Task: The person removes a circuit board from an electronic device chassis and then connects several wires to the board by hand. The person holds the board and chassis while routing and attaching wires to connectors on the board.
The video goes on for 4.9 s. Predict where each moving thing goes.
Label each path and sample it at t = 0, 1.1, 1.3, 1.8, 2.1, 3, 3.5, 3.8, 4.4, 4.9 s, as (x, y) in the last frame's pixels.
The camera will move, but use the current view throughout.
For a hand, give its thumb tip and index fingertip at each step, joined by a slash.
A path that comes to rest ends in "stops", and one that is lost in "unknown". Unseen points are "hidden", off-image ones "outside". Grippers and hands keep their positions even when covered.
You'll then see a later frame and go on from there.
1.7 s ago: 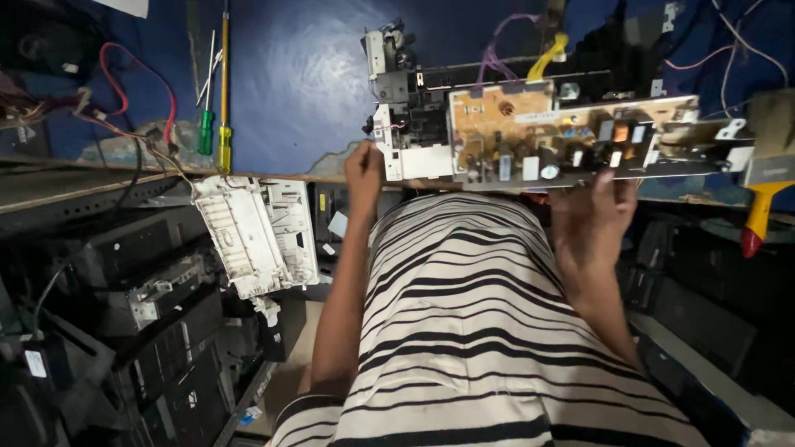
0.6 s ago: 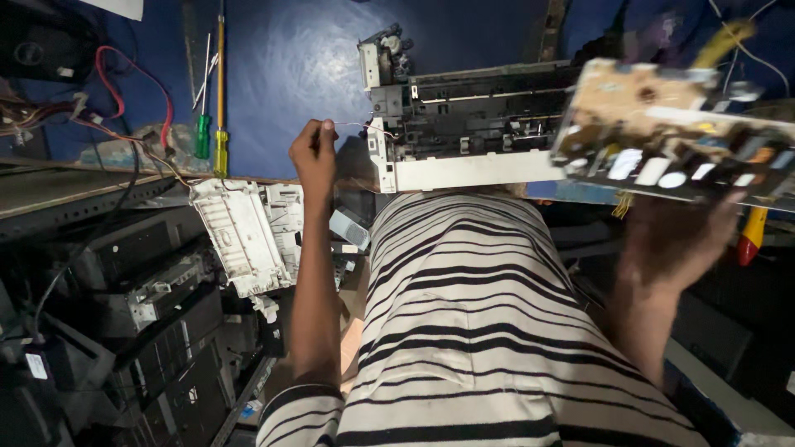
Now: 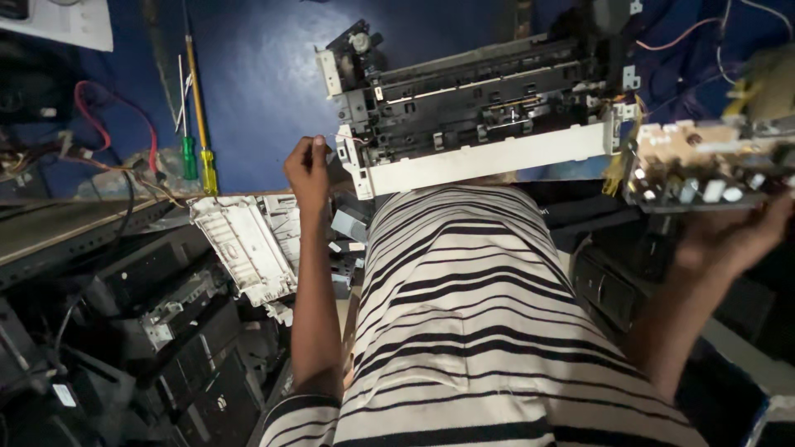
narrow circuit board on metal plate: (718, 168) (759, 153) (775, 157) (765, 161) (739, 187) (718, 192) (767, 222) (703, 123) (673, 71) (667, 64)
thin pale wire: (333, 144) (322, 133) (321, 132) (308, 133) (285, 136) stops
left hand: (322, 113)/(328, 135) (315, 93)/(319, 117) (314, 94)/(316, 116) (286, 100)/(295, 113) (265, 93)/(252, 81) (601, 190)/(594, 198) (555, 176)/(554, 175) (521, 145)/(523, 146) (515, 128)/(519, 127) (506, 136)/(507, 135)
right hand: outside/(789, 116) outside outside outside outside outside outside (765, 53)/(735, 60) outside/(689, 7) (698, 5)/(703, 7)

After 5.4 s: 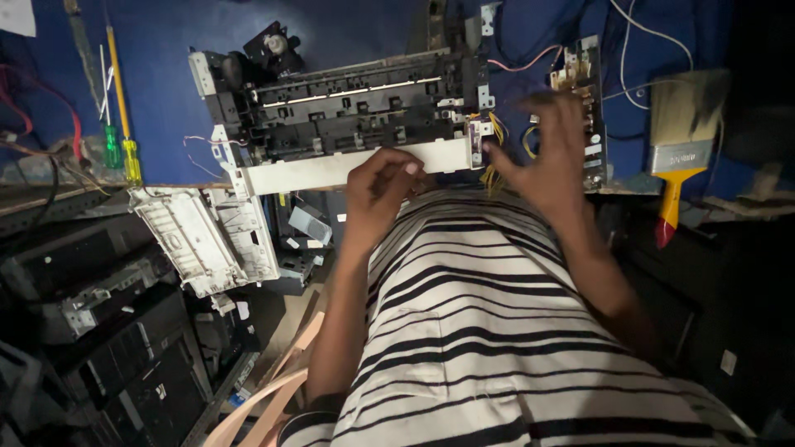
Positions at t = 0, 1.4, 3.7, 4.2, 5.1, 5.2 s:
printer chassis: (348, 114) (348, 114) (369, 116) (367, 114) (345, 121) (348, 119)
purple and yellow wire bundle: (496, 143) (526, 131) (552, 101) (553, 97) (423, 102) (426, 98)
left hand: (412, 167)/(415, 167) (394, 169)/(399, 169) (417, 123)/(424, 61) (420, 128)/(438, 60) (300, 149)/(282, 81) (297, 150)/(282, 83)
right hand: (490, 145)/(521, 104) (543, 149)/(535, 145) (582, 71)/(585, 74) (586, 69)/(588, 73) (536, 94)/(538, 75) (537, 89)/(538, 64)

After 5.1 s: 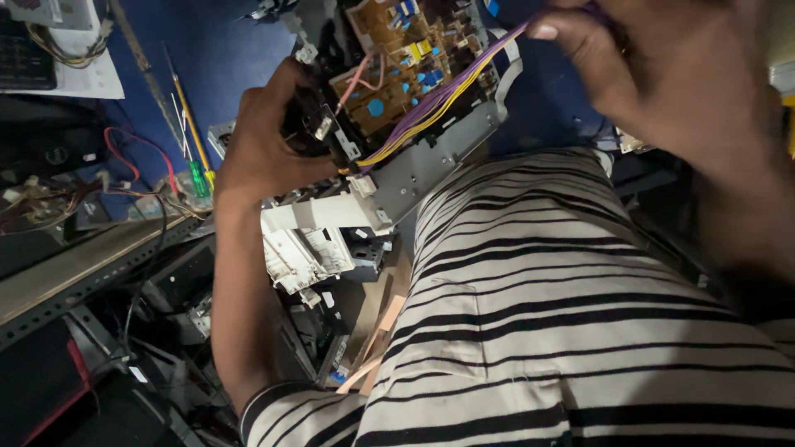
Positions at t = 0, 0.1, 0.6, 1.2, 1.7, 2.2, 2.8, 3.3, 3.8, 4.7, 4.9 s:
printer chassis: (379, 118) (382, 115) (443, 118) (445, 113) (393, 126) (345, 162) (345, 162) (339, 153) (317, 154) (332, 154) (338, 151)
purple and yellow wire bundle: (447, 97) (449, 94) (522, 120) (493, 133) (450, 129) (479, 215) (352, 227) (336, 221) (322, 218) (341, 226) (346, 225)
left hand: (342, 155)/(313, 95) (340, 156)/(314, 96) (384, 170)/(370, 92) (366, 183)/(341, 76) (312, 182)/(272, 121) (345, 250)/(333, 233) (423, 288)/(404, 268) (345, 248)/(323, 241) (318, 239)/(297, 223) (327, 252)/(311, 245) (323, 252)/(307, 244)
right hand: (578, 51)/(577, 29) (577, 47)/(574, 18) (690, 97)/(655, 30) (609, 117)/(589, 89) (577, 106)/(542, 83) (543, 272)/(534, 244) (356, 233)/(363, 229) (362, 227)/(363, 226) (359, 223)/(334, 205) (409, 247)/(356, 227) (422, 242)/(376, 228)

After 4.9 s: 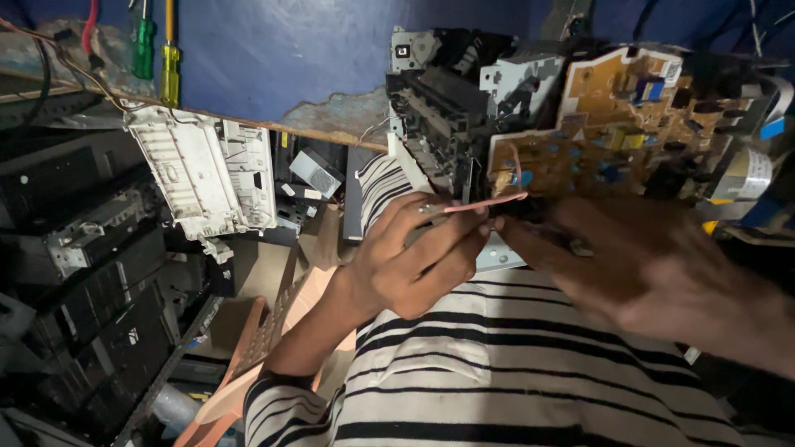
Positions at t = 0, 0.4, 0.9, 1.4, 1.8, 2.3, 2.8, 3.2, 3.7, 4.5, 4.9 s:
purple and yellow wire bundle: (499, 220) (511, 234) (512, 226) (525, 209) (507, 222) (522, 224) (527, 227) (527, 221) (642, 218) (635, 212) (525, 221)
left hand: (473, 243)/(476, 233) (473, 244)/(476, 231) (470, 259)/(482, 239) (470, 257)/(488, 239) (470, 260)/(484, 236) (473, 254)/(484, 235) (474, 258)/(483, 238) (477, 262)/(485, 239) (475, 265)/(483, 243) (493, 257)/(514, 230) (479, 259)/(502, 236)
right hand: (564, 258)/(521, 231) (537, 254)/(544, 239) (534, 239)/(542, 216) (531, 223)/(514, 194) (562, 223)/(547, 205) (566, 245)/(548, 212) (558, 246)/(563, 227) (567, 243)/(553, 210) (579, 246)/(567, 220) (548, 254)/(540, 232) (582, 246)/(551, 201)

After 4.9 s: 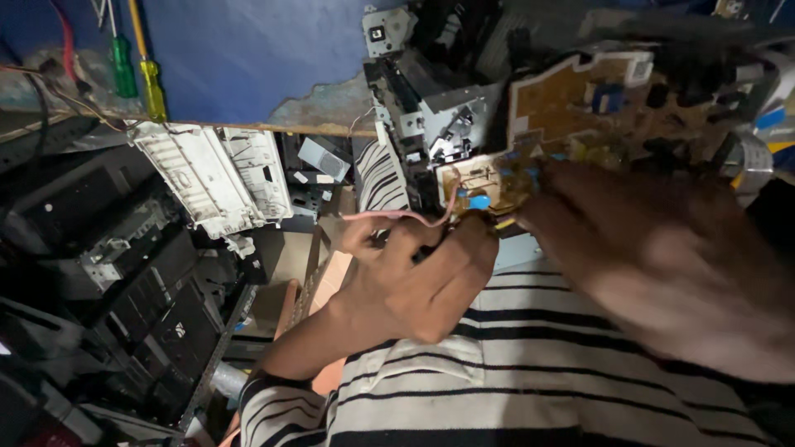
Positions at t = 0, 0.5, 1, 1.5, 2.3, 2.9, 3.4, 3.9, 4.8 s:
printer chassis: (547, 137) (550, 134) (554, 141) (550, 141) (551, 142) (547, 139) (541, 136) (538, 137) (534, 147)
purple and yellow wire bundle: (509, 220) (515, 217) (653, 227) (654, 214) (654, 220) (642, 215) (643, 210) (641, 218) (528, 231)
left hand: (459, 267)/(481, 242) (470, 254)/(494, 230) (486, 248)/(504, 230) (487, 252)/(502, 231) (473, 264)/(495, 248) (465, 257)/(489, 225) (473, 245)/(492, 206) (478, 250)/(485, 217) (479, 247)/(495, 228)
right hand: (576, 240)/(539, 192) (592, 244)/(563, 210) (574, 259)/(553, 230) (533, 233)/(560, 235) (532, 224)/(559, 231) (536, 238)/(527, 221) (537, 245)/(515, 221) (547, 250)/(527, 225) (553, 242)/(575, 238)

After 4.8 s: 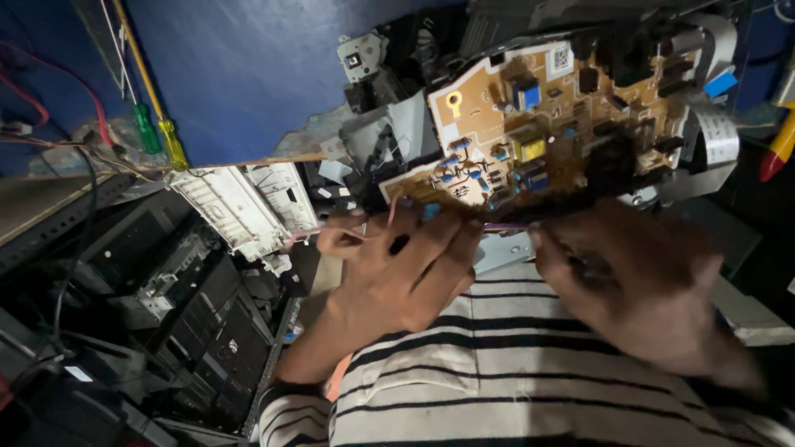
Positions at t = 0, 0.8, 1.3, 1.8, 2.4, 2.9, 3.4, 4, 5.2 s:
printer chassis: (503, 142) (515, 136) (512, 136) (508, 139) (511, 138) (515, 139) (496, 142) (481, 144) (502, 143)
purple and yellow wire bundle: (509, 227) (515, 221) (521, 213) (550, 197) (534, 202) (547, 206) (535, 212) (549, 219) (566, 208)
left hand: (462, 249)/(472, 229) (470, 242)/(484, 236) (489, 241)/(507, 228) (488, 252)/(502, 231) (486, 255)/(502, 232) (483, 252)/(503, 228) (514, 249)/(517, 225) (511, 237)/(526, 212) (539, 242)/(539, 219)
right hand: (539, 236)/(560, 229) (580, 263)/(545, 220) (589, 232)/(557, 204) (582, 204)/(586, 186) (576, 207)/(594, 199) (622, 258)/(584, 212) (589, 236)/(572, 202) (577, 238)/(567, 226) (591, 226)/(596, 206)

